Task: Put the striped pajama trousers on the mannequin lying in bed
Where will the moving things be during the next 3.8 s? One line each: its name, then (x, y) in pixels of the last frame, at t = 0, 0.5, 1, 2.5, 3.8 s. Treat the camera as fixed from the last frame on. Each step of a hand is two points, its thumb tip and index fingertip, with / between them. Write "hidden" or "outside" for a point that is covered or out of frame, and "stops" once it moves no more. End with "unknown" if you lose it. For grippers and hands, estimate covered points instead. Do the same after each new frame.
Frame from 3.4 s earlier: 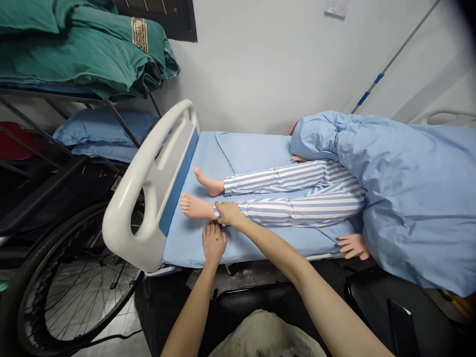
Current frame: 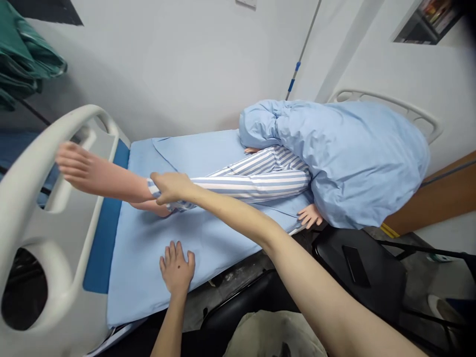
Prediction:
mannequin: (115, 181) (121, 198) (126, 214) hidden (148, 237)
blue and white striped pajama trousers: (249, 184) (249, 187) (249, 188) hidden (253, 195)

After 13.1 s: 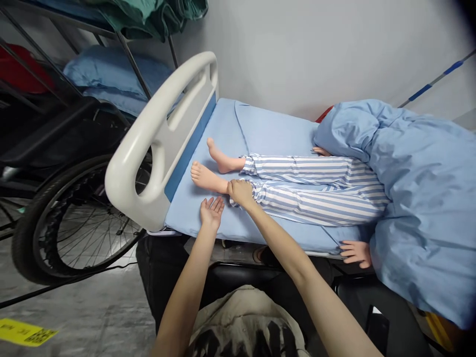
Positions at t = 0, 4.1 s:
left hand: (207, 198)/(213, 197) (200, 161)/(198, 166)

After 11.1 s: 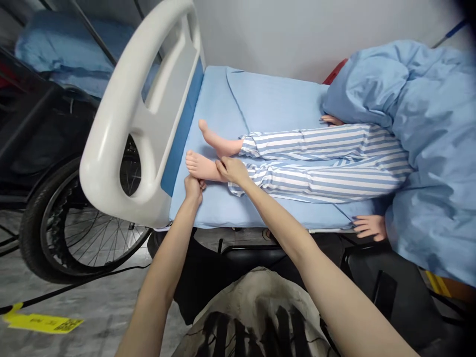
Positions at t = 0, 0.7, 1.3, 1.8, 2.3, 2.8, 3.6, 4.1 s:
blue and white striped pajama trousers: (321, 172) (326, 172) (317, 170) (310, 168) stops
right hand: (217, 162)/(222, 167) (268, 164)/(268, 160) (302, 168)/(301, 171) stops

